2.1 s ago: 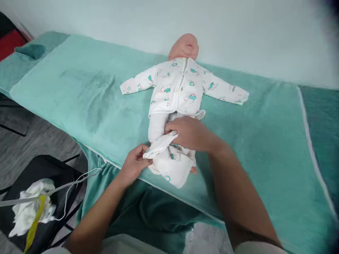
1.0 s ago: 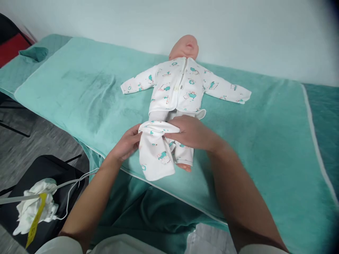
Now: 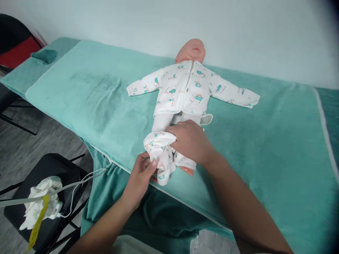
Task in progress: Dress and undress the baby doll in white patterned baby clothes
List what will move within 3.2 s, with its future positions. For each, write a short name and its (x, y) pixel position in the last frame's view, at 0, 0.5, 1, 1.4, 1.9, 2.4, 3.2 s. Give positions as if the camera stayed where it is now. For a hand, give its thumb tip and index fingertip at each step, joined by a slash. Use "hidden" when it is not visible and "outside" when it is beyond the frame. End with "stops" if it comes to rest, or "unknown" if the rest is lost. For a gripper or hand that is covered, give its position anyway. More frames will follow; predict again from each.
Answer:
left hand: (156, 158)/(155, 157) (155, 146)/(155, 151) (160, 149)/(152, 153) (164, 155)/(154, 169) (153, 140)/(149, 149) (153, 146)/(153, 152) (154, 150)/(154, 150)
right hand: (169, 137)/(170, 140) (176, 134)/(173, 135) (177, 132)/(174, 134) (177, 138)/(173, 135) (167, 146)/(171, 146) (169, 143)/(172, 145) (170, 142)/(172, 146)

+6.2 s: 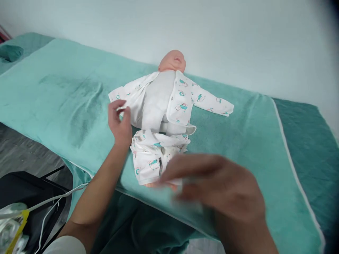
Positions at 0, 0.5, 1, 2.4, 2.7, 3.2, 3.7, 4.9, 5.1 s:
baby doll: (160, 108) (160, 108) (160, 108) (160, 108) (160, 108) (160, 108) (164, 98) stops
white patterned baby pants: (157, 152) (166, 168) (177, 190) (159, 147) (156, 137) (156, 134) (155, 134) (160, 131) (163, 132)
white patterned baby jacket: (174, 99) (180, 101) (192, 105) (192, 86) stops
left hand: (130, 106)/(126, 103) (152, 141)/(154, 136) (153, 160)/(150, 157) (147, 106)/(146, 106) (145, 95)/(143, 95) (148, 94)/(144, 97) (145, 112)/(145, 104) (144, 94)/(144, 98) (145, 94)/(146, 97)
right hand: (198, 203)/(165, 201) (173, 125)/(175, 123) (223, 128)/(228, 131) (187, 116)/(186, 118) (185, 102)/(183, 102) (183, 100)/(185, 106) (182, 126)/(180, 121) (181, 99)/(188, 100) (183, 98)/(186, 98)

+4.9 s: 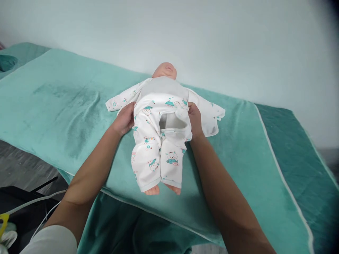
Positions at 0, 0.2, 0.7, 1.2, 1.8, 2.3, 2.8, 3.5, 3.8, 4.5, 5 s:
white patterned baby pants: (159, 140) (162, 141) (160, 140) (161, 137) (160, 141) (161, 136) (160, 135) (162, 131) (163, 128) stops
left hand: (142, 104)/(142, 107) (143, 104)/(143, 106) (150, 117)/(151, 111) (151, 123)/(150, 116) (147, 109)/(145, 108) (144, 92)/(141, 94) (151, 86)/(148, 90) (150, 82)/(144, 90) (148, 79)/(143, 85) (147, 86)/(149, 86) (142, 93)/(147, 91)
right hand: (177, 108)/(183, 108) (178, 107)/(181, 106) (177, 107)/(178, 108) (180, 108)/(179, 108) (181, 106)/(183, 105) (178, 99)/(181, 101) (174, 91)/(179, 94) (174, 86)/(176, 94) (176, 84)/(179, 90) (177, 88)/(174, 88) (180, 93)/(177, 92)

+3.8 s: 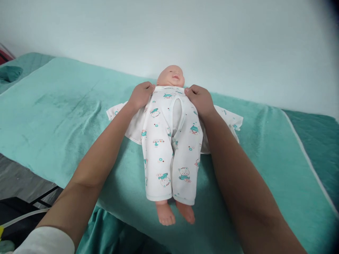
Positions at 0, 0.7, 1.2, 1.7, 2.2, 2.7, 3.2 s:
left hand: (153, 86)/(148, 93) (152, 94)/(154, 94) (146, 103)/(152, 100) (151, 106)/(149, 108) (145, 111)/(146, 117) (150, 120)/(151, 119) (156, 124)/(157, 121)
right hand: (186, 91)/(189, 98) (187, 95)/(183, 95) (191, 102)/(187, 100) (192, 114)/(192, 116) (184, 121)/(185, 120) (182, 124)/(185, 123) (187, 117)/(187, 120)

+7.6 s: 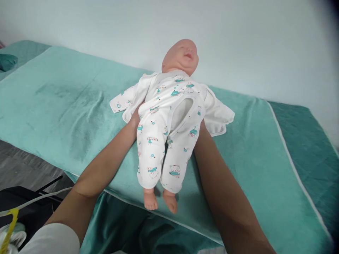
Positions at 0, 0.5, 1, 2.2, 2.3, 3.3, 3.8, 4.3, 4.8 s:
white patterned baby pants: hidden (165, 130) (165, 129) (164, 132) (164, 131) (159, 137) (154, 141) (156, 147) (159, 144)

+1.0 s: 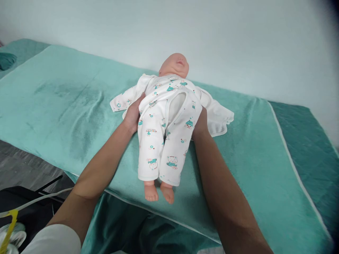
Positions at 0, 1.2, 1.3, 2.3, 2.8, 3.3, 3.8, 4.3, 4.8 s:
white patterned baby pants: (165, 128) (164, 131) (164, 131) (160, 137) (154, 141) (156, 147) (159, 144) (159, 145) (161, 135)
left hand: (147, 93)/(157, 96) (158, 88)/(153, 90) (157, 86)/(153, 89) (140, 177)/(142, 171) (128, 182)/(130, 182) (132, 202)/(133, 195) (156, 191)/(164, 182) (153, 198)/(160, 200) (139, 133)/(146, 128)
right hand: (185, 105)/(185, 110) (180, 92)/(184, 91) (180, 90)/(183, 91) (158, 183)/(155, 170) (146, 177)/(144, 176) (175, 190)/(177, 180) (173, 204)/(173, 207) (175, 212)/(173, 211) (173, 141)/(170, 135)

